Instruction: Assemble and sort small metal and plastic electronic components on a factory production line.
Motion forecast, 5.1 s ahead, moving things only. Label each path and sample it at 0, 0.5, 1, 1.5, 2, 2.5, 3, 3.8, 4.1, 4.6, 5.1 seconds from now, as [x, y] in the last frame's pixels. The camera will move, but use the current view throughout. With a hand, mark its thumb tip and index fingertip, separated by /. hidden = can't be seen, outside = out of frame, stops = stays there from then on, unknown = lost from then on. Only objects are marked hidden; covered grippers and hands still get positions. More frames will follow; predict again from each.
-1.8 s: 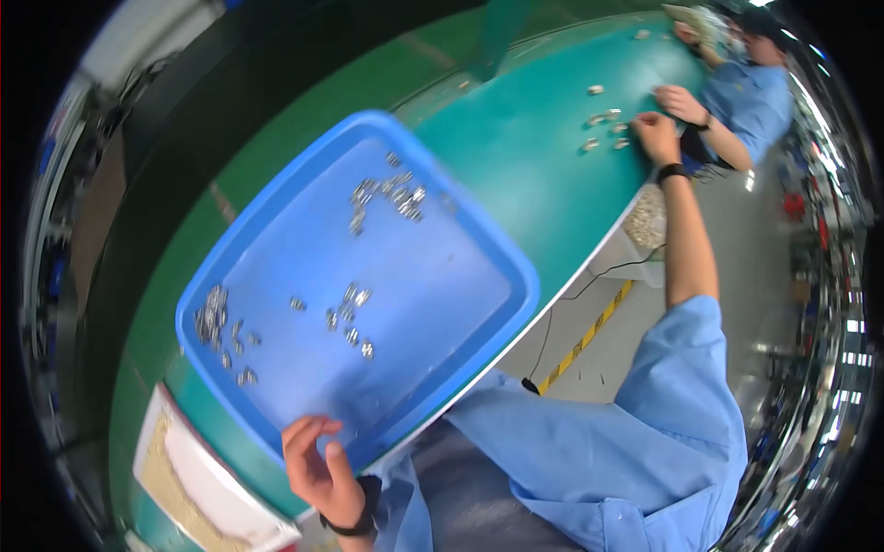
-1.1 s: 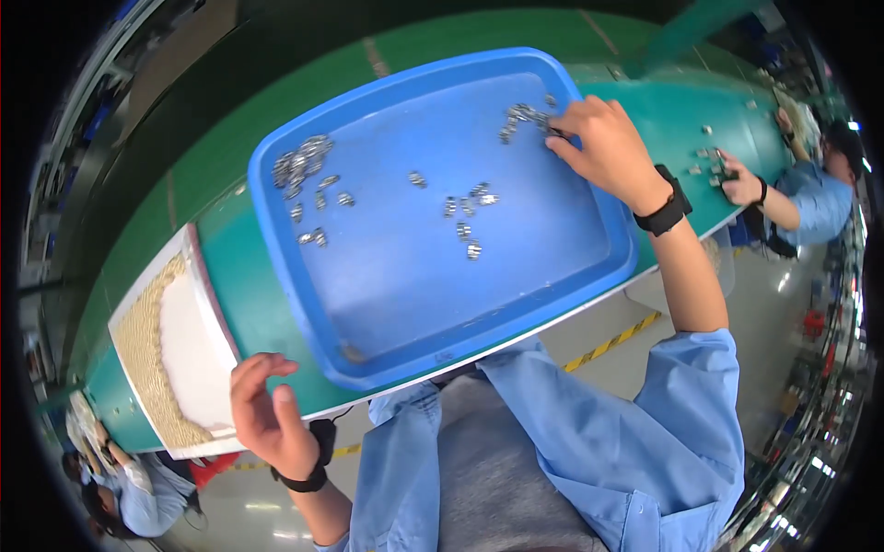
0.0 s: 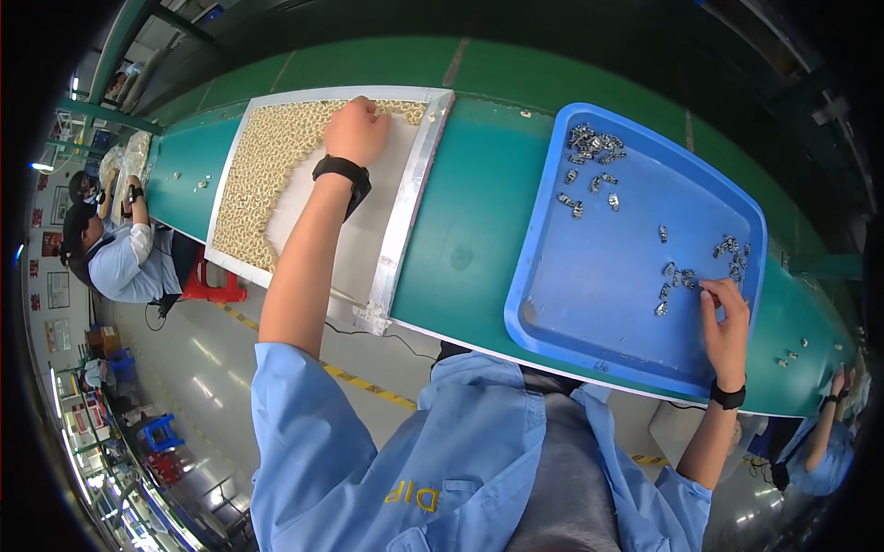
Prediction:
cream plastic housing: hidden hidden [646, 322] [685, 361] [686, 359] [688, 361] [689, 361] [677, 374] [785, 348] hidden hidden
small metal component: hidden [698, 302] [691, 342] [668, 370] [662, 369] [658, 369] [649, 367] [629, 369] hidden hidden hidden
left hand: [383, 118]/[375, 114] [347, 118]/[345, 112] [578, 306]/[603, 280] [628, 358]/[654, 350] [634, 354]/[658, 347] [635, 357]/[659, 348] [633, 358]/[659, 345] [618, 358]/[636, 330] [637, 340]/[649, 323] [607, 310]/[612, 305] [570, 283]/[579, 274]
right hand: [707, 296]/[705, 286] [700, 312]/[699, 302] [695, 346]/[696, 332] [668, 383]/[678, 366] [664, 379]/[674, 364] [664, 378]/[674, 364] [657, 375]/[666, 366] [636, 381]/[650, 356] [770, 351]/[775, 340] unknown

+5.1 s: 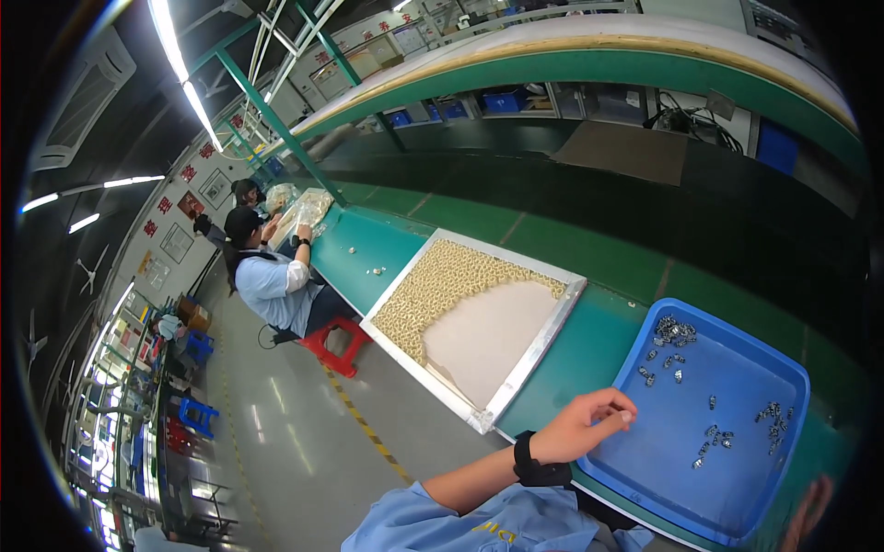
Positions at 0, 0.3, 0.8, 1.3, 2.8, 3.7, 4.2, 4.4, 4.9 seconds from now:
cream plastic housing: hidden hidden hidden hidden [639, 443] [646, 462] [637, 473] stops
small metal component: [713, 403] [713, 403] hidden hidden [690, 434] [675, 462] [667, 470] stops
left hand: [627, 420]/[636, 417] [541, 382]/[545, 377] [484, 301]/[484, 291] [491, 279]/[489, 274] [633, 449]/[651, 434] [637, 471]/[657, 452] [633, 479]/[644, 458] [637, 480]/[643, 461] [641, 483]/[644, 463]
right hand: [792, 470]/[812, 450] [734, 427]/[746, 386] [696, 405]/[701, 377] [709, 419]/[713, 405] [683, 442]/[694, 428] [675, 475]/[680, 460] [666, 484]/[674, 472] stops

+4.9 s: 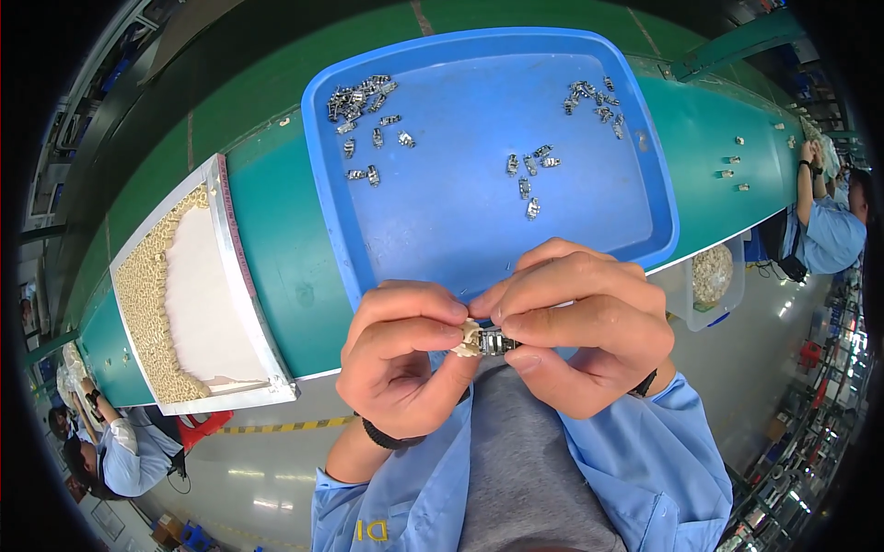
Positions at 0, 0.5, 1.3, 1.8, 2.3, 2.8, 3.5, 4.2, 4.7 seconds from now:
cream plastic housing: [467, 338] [463, 334] [460, 354] [447, 349] [446, 366] [457, 365] [526, 258] [741, 163] [736, 168]
small metal component: [495, 341] [490, 334] [485, 352] [487, 348] [485, 367] [469, 369] [536, 262] hidden hidden
left hand: [481, 338]/[451, 328] [483, 344]/[451, 321] [483, 353]/[449, 342] [460, 342]/[429, 342] [468, 354]/[424, 361] [479, 364]/[432, 365] [515, 283]/[487, 242] [510, 251]/[509, 221] [511, 252]/[511, 231]
right hand: [513, 345]/[513, 329] [504, 340]/[508, 323] [501, 355]/[511, 339] [505, 351]/[513, 332] [494, 377]/[512, 353] [478, 367]/[493, 352] [548, 281]/[557, 261] [741, 163]/[743, 165] [740, 168]/[744, 167]

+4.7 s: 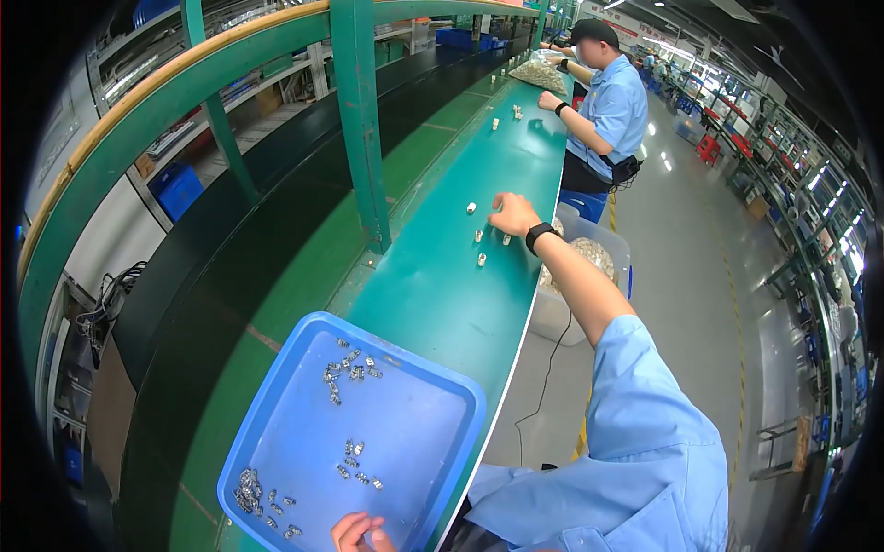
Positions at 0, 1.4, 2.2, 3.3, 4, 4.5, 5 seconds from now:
small metal component: hidden hidden hidden hidden outside [363, 540] [371, 536]
left hand: [376, 529]/[366, 519] outside outside outside outside outside/[344, 543] outside/[368, 544]
right hand: [492, 217]/[495, 209] [370, 440]/[363, 439] [361, 459]/[349, 461] [348, 487]/[341, 486] [379, 550]/[372, 547] [371, 534]/[368, 534] [383, 541]/[368, 540]

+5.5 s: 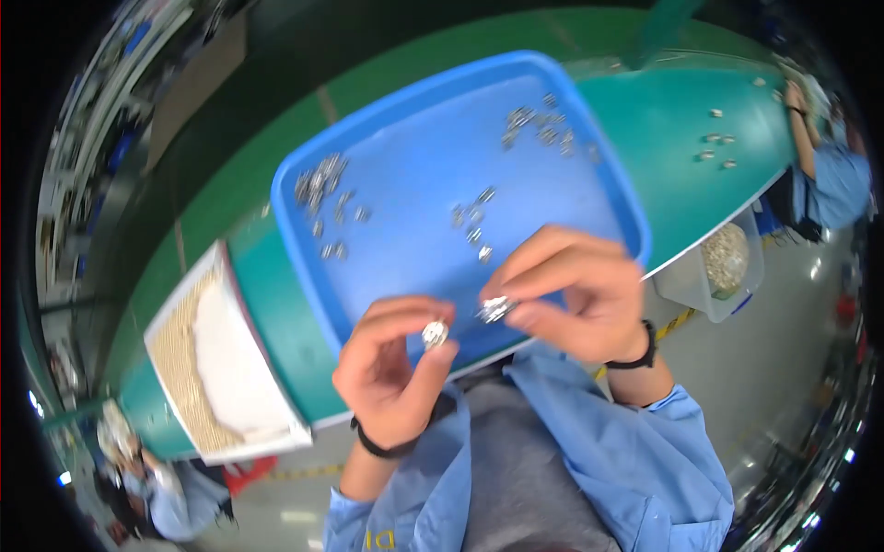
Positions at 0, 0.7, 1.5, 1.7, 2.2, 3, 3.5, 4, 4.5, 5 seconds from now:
cream plastic housing: [435, 334] [433, 374] [438, 378] [445, 384] [431, 361] [554, 88] [580, 27] stops
small metal component: [495, 309] [451, 371] [450, 377] [455, 381] [441, 360] hidden hidden hidden hidden hidden
left hand: [446, 353]/[427, 327] [449, 374]/[423, 354] [457, 378]/[430, 365] [463, 378]/[436, 367] [461, 364]/[424, 340] [413, 347]/[397, 322] [371, 371]/[359, 352] [252, 376]/[253, 369] [219, 290]/[217, 287] [208, 286]/[208, 287]
right hand: [501, 333]/[497, 316] [469, 368]/[462, 359] [464, 378]/[462, 371] [468, 381]/[466, 373] [454, 364]/[443, 345] [559, 32]/[563, 26] [575, 136]/[577, 129] [582, 146]/[583, 145] [564, 164]/[556, 158] [530, 212]/[534, 204]

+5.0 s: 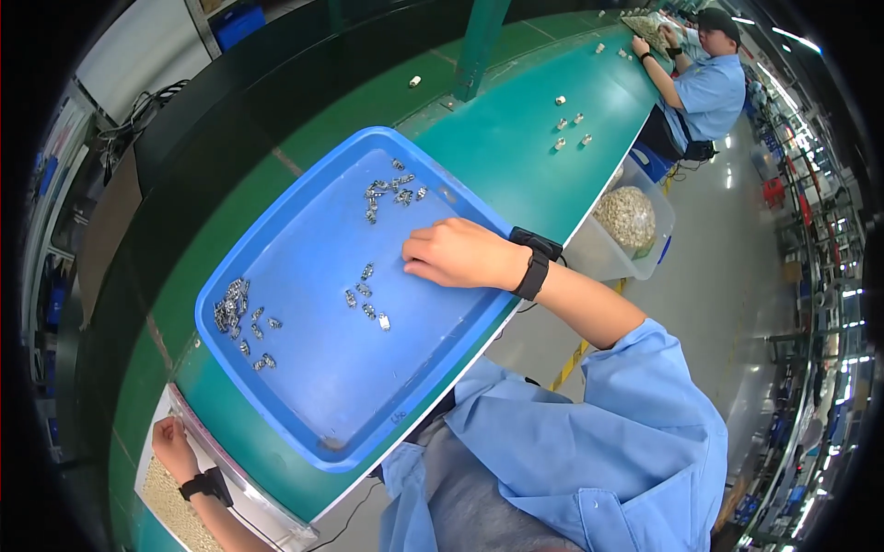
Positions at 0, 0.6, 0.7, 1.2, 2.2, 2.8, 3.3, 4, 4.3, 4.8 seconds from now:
cream plastic housing: hidden hidden hidden hidden [312, 438] [350, 446] [345, 443] [337, 357] [335, 321] hidden
small metal component: hidden hidden hidden hidden [363, 392] [338, 452] [345, 439] hidden hidden hidden
left hand: [173, 419]/[173, 420] [171, 423]/[167, 418] [171, 430]/[168, 425] [178, 423]/[172, 414] [326, 439]/[298, 426] [351, 441]/[323, 433] [350, 438]/[326, 429] [355, 439]/[282, 433] [363, 403]/[288, 382] [358, 408]/[327, 381]
right hand: [416, 266]/[418, 259] [413, 264]/[410, 256] [411, 262]/[410, 255] [430, 254]/[419, 250] [383, 378]/[367, 380] [367, 434]/[337, 448] [364, 421]/[337, 436] [358, 432]/[330, 433] [354, 307]/[340, 302] [416, 82]/[415, 79]

